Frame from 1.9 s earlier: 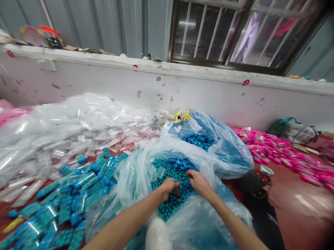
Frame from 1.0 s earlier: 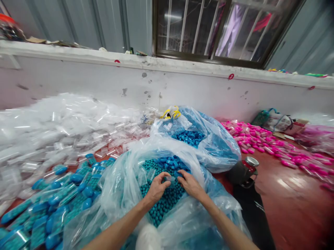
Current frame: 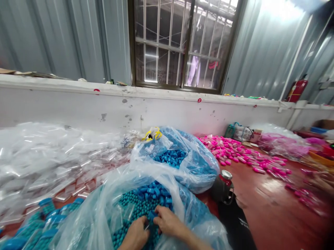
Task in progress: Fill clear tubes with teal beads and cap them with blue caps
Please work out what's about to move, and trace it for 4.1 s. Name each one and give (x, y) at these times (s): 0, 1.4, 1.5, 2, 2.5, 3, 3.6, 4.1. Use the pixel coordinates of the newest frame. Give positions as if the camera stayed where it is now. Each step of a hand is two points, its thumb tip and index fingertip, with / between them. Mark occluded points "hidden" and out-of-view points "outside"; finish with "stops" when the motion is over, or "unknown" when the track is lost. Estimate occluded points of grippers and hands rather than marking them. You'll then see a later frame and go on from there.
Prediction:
clear bead tube: (149, 228) (147, 232) (146, 232) (147, 231) (144, 230) (144, 229) (138, 241) (142, 244)
blue cap: (153, 217) (152, 219) (152, 219) (149, 217) (148, 216) (149, 214) (144, 225) (145, 230)
left hand: (143, 233)/(146, 232) (152, 224)/(149, 216) (150, 222)/(148, 216) (152, 224)/(149, 210) (148, 227)/(148, 208) (149, 225)/(146, 209) (148, 227)/(146, 216) (147, 231)/(147, 223)
right hand: (158, 219)/(154, 217) (156, 218)/(151, 219) (158, 218)/(153, 221) (154, 215)/(153, 221) (152, 218)/(150, 222) (156, 221)/(150, 216) (152, 232)/(144, 234) (152, 239)/(146, 241)

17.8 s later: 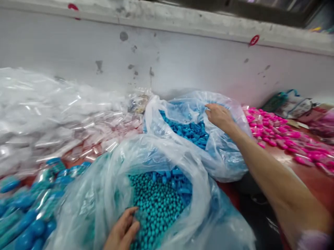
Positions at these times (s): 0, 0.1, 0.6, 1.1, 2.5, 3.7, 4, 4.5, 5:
clear bead tube: hidden (137, 224) (159, 205) (140, 233) (132, 238) (134, 241) (133, 246) (134, 249) (131, 246)
blue cap: hidden hidden hidden hidden (136, 220) (133, 224) (132, 227) (136, 232) (130, 229)
right hand: (207, 114)/(204, 112) (196, 119)/(191, 114) (176, 203)/(172, 202) (165, 200)/(166, 199) (145, 226)/(135, 221) outside/(131, 214) outside/(128, 217) (138, 232)/(134, 227) outside/(130, 220)

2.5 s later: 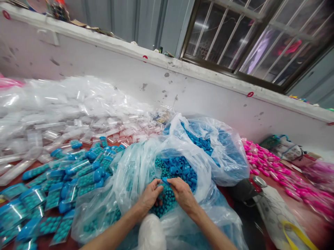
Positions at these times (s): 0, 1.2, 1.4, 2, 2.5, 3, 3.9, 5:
blue cap: (165, 181) (163, 183) (163, 184) (166, 187) (162, 184) (159, 185) hidden hidden
clear bead tube: hidden hidden hidden hidden hidden (159, 173) hidden (172, 182)
left hand: (165, 186)/(165, 185) (167, 187)/(166, 176) (168, 186)/(167, 180) (168, 191)/(167, 182) (165, 186)/(165, 181) (161, 186)/(163, 182) unknown
right hand: (171, 185)/(164, 182) (158, 206)/(161, 178) (158, 201)/(161, 178) (169, 185)/(164, 185) (158, 205)/(162, 179) (158, 203)/(159, 181) (171, 181)/(166, 181) (183, 181)/(177, 177)

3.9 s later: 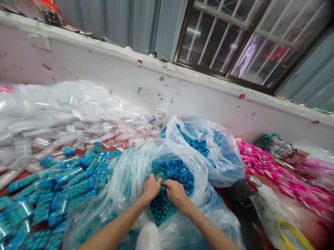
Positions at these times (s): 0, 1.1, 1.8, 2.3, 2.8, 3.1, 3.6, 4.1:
clear bead tube: hidden (169, 185) (161, 189) (159, 194) (159, 196) (159, 195) (162, 191) (164, 196)
right hand: (168, 185)/(163, 185) (179, 184)/(174, 181) (174, 190)/(169, 189) (167, 187)/(162, 187) (166, 188)/(163, 195) (167, 191)/(161, 190) (166, 190)/(165, 175) (157, 204)/(162, 182)

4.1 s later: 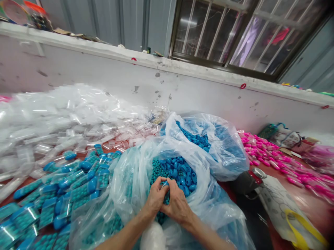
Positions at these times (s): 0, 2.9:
left hand: (170, 185)/(169, 184) (154, 162)/(154, 159)

